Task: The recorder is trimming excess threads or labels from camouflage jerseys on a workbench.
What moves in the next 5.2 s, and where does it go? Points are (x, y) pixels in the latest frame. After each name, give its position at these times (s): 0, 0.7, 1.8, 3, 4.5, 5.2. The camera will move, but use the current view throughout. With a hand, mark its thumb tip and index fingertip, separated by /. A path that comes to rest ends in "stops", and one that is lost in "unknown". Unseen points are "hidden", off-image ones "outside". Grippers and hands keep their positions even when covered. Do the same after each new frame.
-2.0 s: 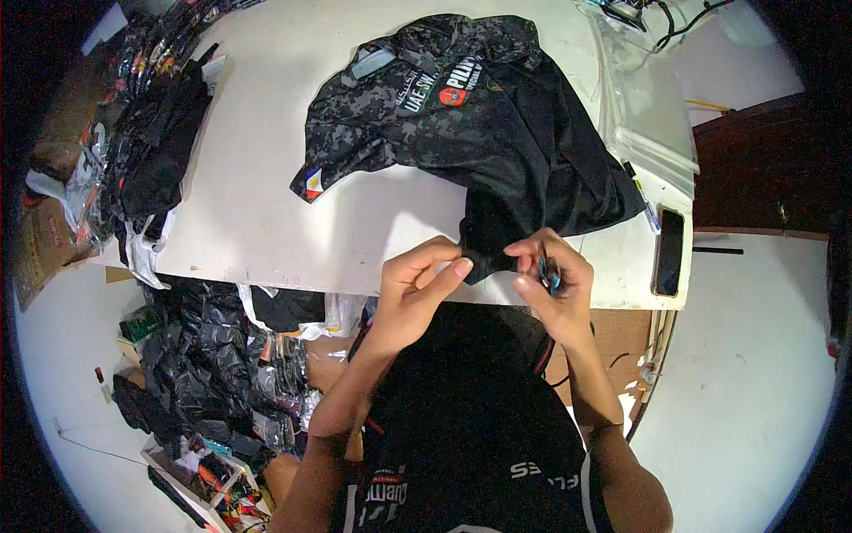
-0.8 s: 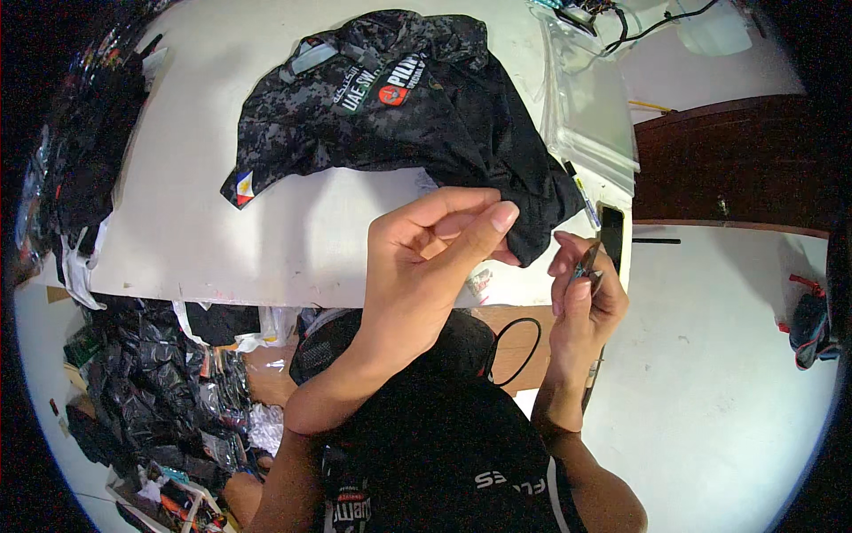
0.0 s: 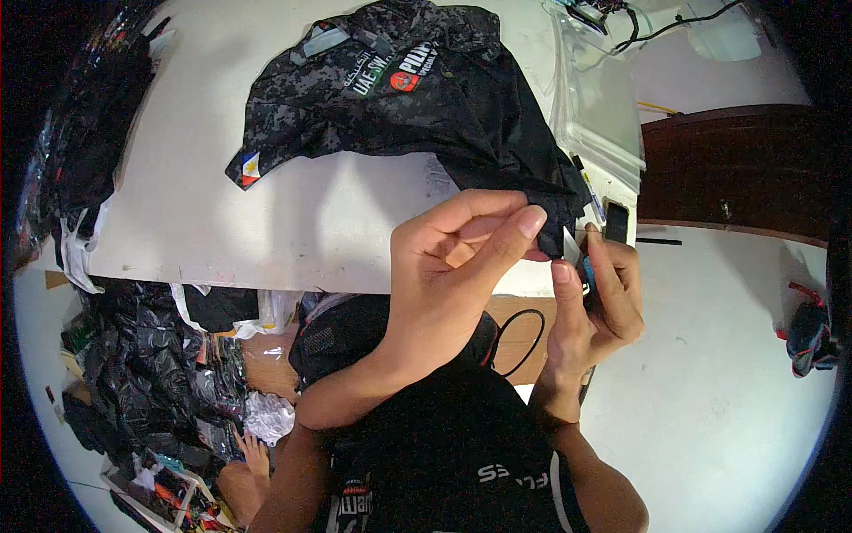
black camouflage jersey: (439, 113) (457, 113) (467, 116) (464, 120) (550, 115) (534, 107)
blue-handled thread snips: (584, 266) (591, 271) (593, 280) (589, 289) (627, 278) (641, 265)
left hand: (534, 224)/(536, 203) (539, 251)/(542, 225) (539, 269)/(541, 250) (544, 257)/(546, 237) (575, 262)/(593, 237) (589, 215)/(592, 204)
right hand: (546, 263)/(586, 225) (549, 268)/(601, 233) (560, 283)/(598, 244) (545, 288)/(600, 248) (595, 276)/(629, 232) (629, 241)/(614, 243)

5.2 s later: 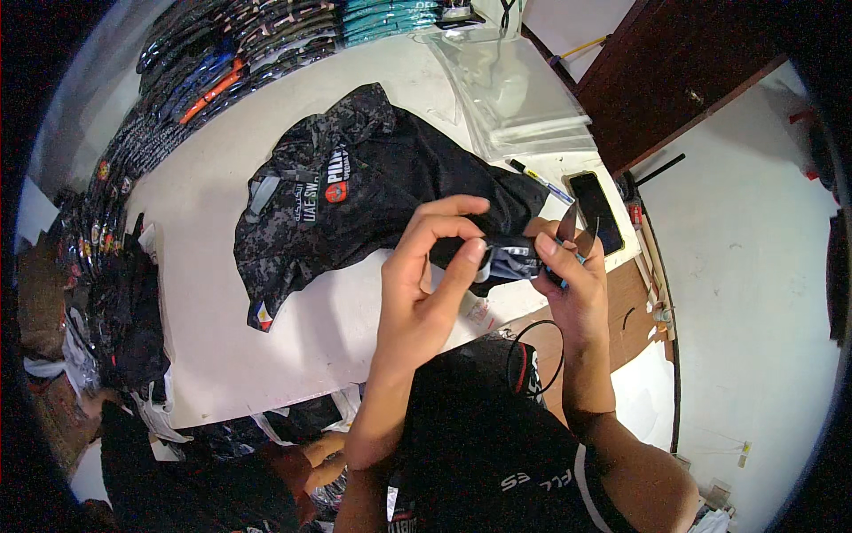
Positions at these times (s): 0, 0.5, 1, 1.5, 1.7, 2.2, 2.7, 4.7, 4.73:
black camouflage jersey: (383, 193) (376, 186) (378, 195) (373, 199) (369, 203) stops
blue-handled thread snips: (571, 248) (526, 244) (560, 228) (566, 240) (553, 233) (523, 276) (536, 278) stops
left hand: (480, 245)/(478, 233) (404, 213)/(409, 209) (407, 254)/(412, 253) (398, 244)/(400, 274) (402, 255)/(398, 278) (362, 253)/(392, 236) (374, 258)/(412, 239) (433, 248)/(445, 266) (432, 247)/(446, 263)
right hand: (543, 236)/(533, 245) (506, 265)/(498, 240) (538, 251)/(527, 223) (540, 252)/(531, 233) (527, 244)/(521, 229) (504, 300)/(505, 249) (506, 295)/(499, 265) (534, 310)/(513, 280) (534, 307)/(514, 279)

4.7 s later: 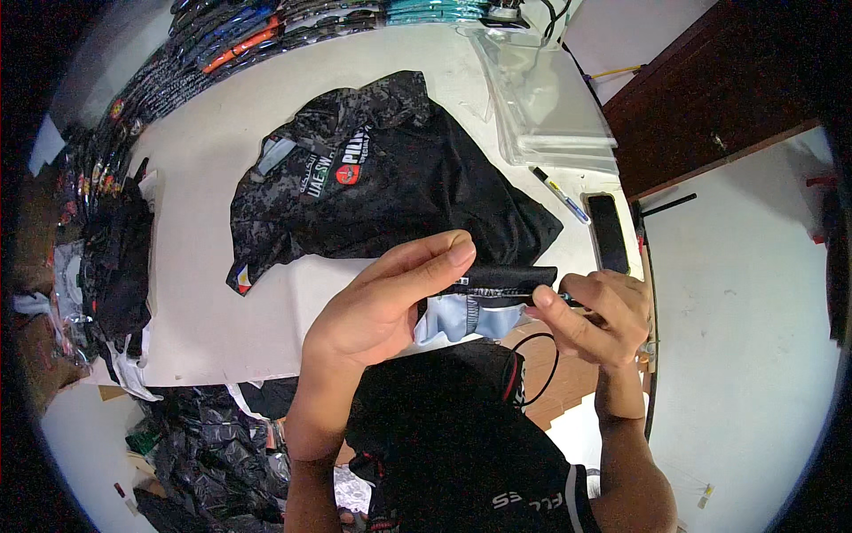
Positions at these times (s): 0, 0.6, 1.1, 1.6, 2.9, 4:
left hand: (455, 243)/(467, 263) (466, 239)/(486, 249) (489, 250)/(465, 259) (486, 247)/(464, 259) (503, 265)/(465, 270) (516, 259)/(489, 272)
right hand: (544, 323)/(533, 292) (531, 312)/(531, 284) (528, 304)/(538, 277) (526, 300)/(536, 265) (525, 305)/(535, 275) (526, 301)/(533, 276)

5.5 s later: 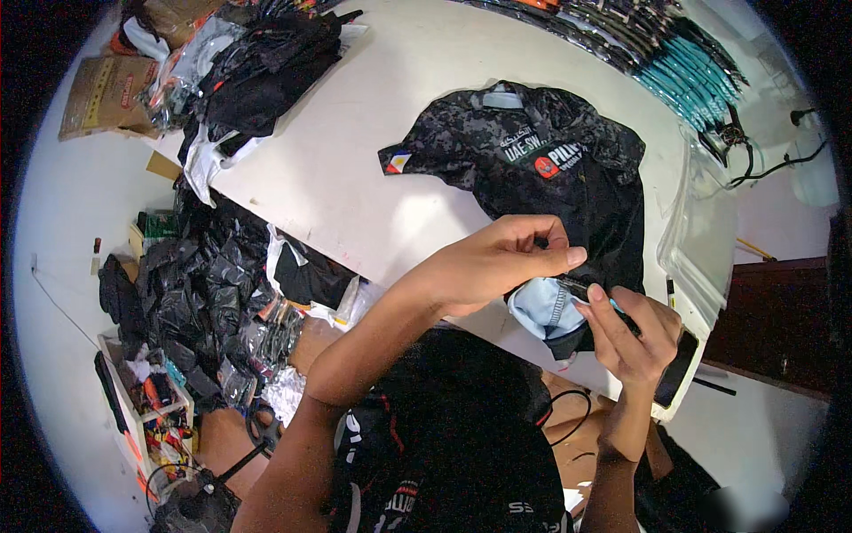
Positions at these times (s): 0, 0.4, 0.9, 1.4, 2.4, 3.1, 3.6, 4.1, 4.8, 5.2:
black camouflage jersey: (552, 200) (557, 204) (565, 206) (565, 208) (568, 214) (569, 217) (574, 221) stops
blue-handled thread snips: (594, 297) (590, 300) (596, 303) (657, 321) (557, 389) (631, 321) (643, 333) (598, 378) (598, 355) (607, 354)
left hand: (576, 256)/(557, 269) (567, 260)/(547, 272) (571, 260)/(555, 273) (570, 255)/(557, 269) (522, 228)/(517, 238) (487, 230)/(488, 237) (524, 341)/(532, 316) (525, 269)/(523, 286) (556, 280)/(566, 296) (562, 294)/(569, 308)
right hand: (587, 305)/(593, 288) (581, 308)/(586, 287) (585, 314)/(591, 294) (639, 313)/(654, 297) (537, 406)/(545, 371) (596, 321)/(598, 306) (599, 343)/(618, 311) (615, 346)/(585, 374) (571, 355)/(605, 313) (582, 356)/(605, 328)

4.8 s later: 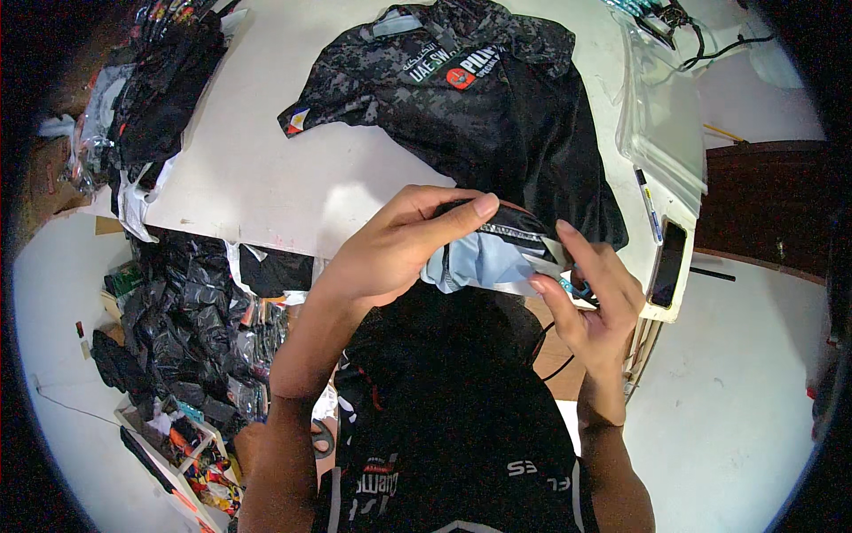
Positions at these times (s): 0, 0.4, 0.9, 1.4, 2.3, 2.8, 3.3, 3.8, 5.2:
blue-handled thread snips: (567, 276) (577, 272) (580, 273) (577, 265) (581, 268) (593, 273) (584, 262) (572, 304) (604, 244)
left hand: (485, 198)/(507, 213) (497, 212)/(515, 226) (509, 215)/(523, 229) (521, 214)/(532, 233) (524, 219)/(536, 230) (511, 198)/(528, 221) (526, 206)/(545, 218) (515, 195)/(533, 206) (461, 277)/(455, 252)
right hand: (534, 282)/(562, 223) (549, 281)/(566, 242) (555, 279)/(569, 260) (557, 274)/(571, 253) (566, 272)/(572, 258) (570, 278)/(591, 256) (557, 269)/(572, 243) (546, 299)/(567, 287) (557, 263)/(563, 246)

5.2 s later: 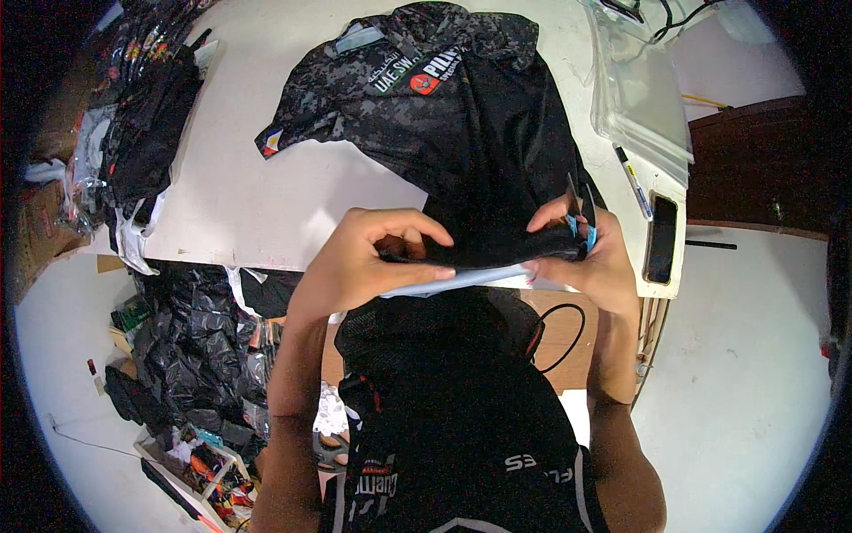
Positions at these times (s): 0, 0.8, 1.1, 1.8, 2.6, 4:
black camouflage jersey: (455, 133) (446, 136) (445, 138) (449, 140) (453, 142) (438, 143)
blue-handled thread snips: (580, 224) (616, 212) (558, 254) (558, 249) (575, 251) (568, 249)
left hand: (440, 275)/(432, 252) (408, 209)/(418, 232) (425, 201)/(451, 209) (429, 186)/(459, 204) (453, 176)/(483, 205) (464, 185)/(485, 205)
right hand: (535, 250)/(539, 231) (592, 203)/(578, 183) (536, 258)/(555, 202) (534, 267)/(547, 236) (548, 256)/(557, 241) (548, 249)/(552, 241)

